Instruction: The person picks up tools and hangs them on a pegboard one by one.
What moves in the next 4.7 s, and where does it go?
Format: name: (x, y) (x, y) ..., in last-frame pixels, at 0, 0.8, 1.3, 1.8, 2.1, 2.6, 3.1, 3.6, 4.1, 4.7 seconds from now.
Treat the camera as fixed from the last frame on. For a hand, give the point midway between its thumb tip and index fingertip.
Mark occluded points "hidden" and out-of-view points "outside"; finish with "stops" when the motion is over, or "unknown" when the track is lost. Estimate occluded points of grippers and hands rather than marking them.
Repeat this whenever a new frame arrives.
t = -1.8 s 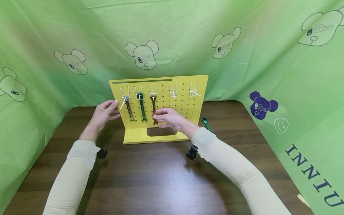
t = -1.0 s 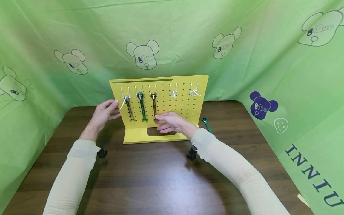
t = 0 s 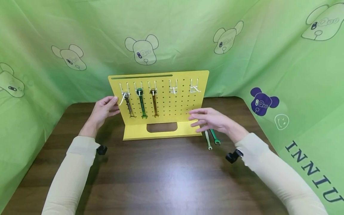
teal green wrench: (212, 131) (212, 131) (212, 131) (209, 130) (210, 130) (213, 130) (214, 128) (214, 128) (210, 127) (196, 129)
right hand: (199, 115) (222, 125) (218, 128) (217, 128) (218, 128) (221, 125) (223, 124) (224, 124) (219, 124) (204, 124)

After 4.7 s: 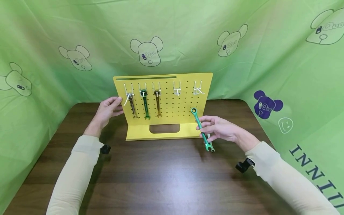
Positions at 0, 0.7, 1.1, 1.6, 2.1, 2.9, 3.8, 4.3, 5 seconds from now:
teal green wrench: (202, 130) (188, 119) (184, 115) (185, 115) (183, 113) (177, 107) (177, 104) stops
right hand: (207, 126) (194, 116) (191, 112) (192, 111) (190, 109) (185, 106) (186, 105) (187, 106) (202, 113)

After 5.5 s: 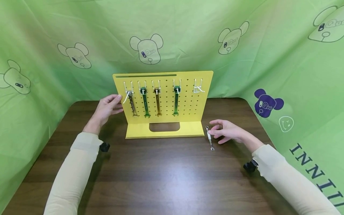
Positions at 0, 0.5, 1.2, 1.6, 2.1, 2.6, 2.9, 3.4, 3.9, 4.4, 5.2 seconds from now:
small silver wrench: (210, 138) (210, 138) (210, 138) (210, 138) (213, 140) (214, 141) (218, 138) (218, 140) (219, 141) (212, 130) (207, 106)
right hand: (218, 128) (217, 129) (215, 131) (215, 131) (216, 133) (218, 132) (219, 132) (223, 137) (222, 139) (217, 128) (214, 103)

